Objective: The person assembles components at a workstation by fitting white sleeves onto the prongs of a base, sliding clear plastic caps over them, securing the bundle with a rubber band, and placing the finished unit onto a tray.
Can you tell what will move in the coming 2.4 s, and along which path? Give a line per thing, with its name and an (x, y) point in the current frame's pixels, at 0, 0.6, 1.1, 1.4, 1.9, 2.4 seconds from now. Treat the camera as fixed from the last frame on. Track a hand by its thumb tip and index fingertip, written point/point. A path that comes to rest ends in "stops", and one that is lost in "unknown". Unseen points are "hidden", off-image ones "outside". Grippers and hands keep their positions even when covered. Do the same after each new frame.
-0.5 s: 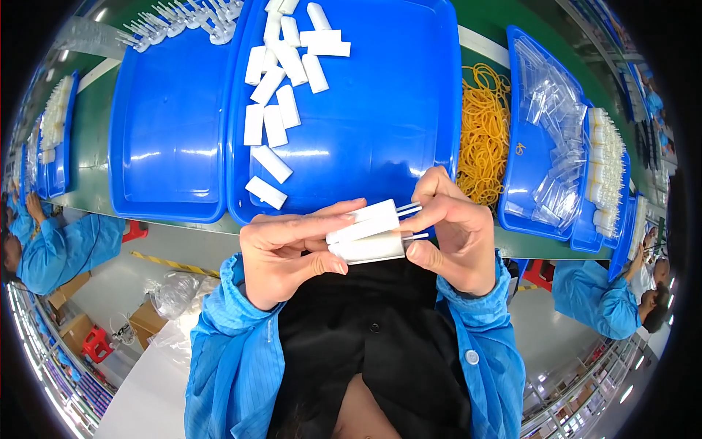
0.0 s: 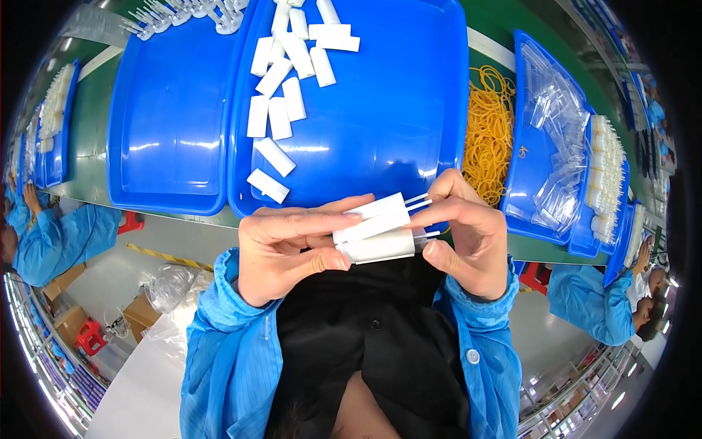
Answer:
bundle of white pronged plugs: (376, 230) (379, 225) (344, 212) (375, 202) (373, 213) (358, 221)
clear plastic cap: hidden hidden hidden (545, 199) (529, 209) (437, 216)
left hand: (348, 263)/(357, 216) (351, 257)/(358, 214) (304, 237)/(310, 176) (332, 217)/(339, 167) (340, 236)/(346, 187) (335, 257)/(333, 213)
right hand: (414, 254)/(413, 225) (410, 240)/(410, 220) (550, 189)/(560, 193) (537, 187)/(547, 194) (546, 204)/(544, 190) (440, 216)/(428, 206)

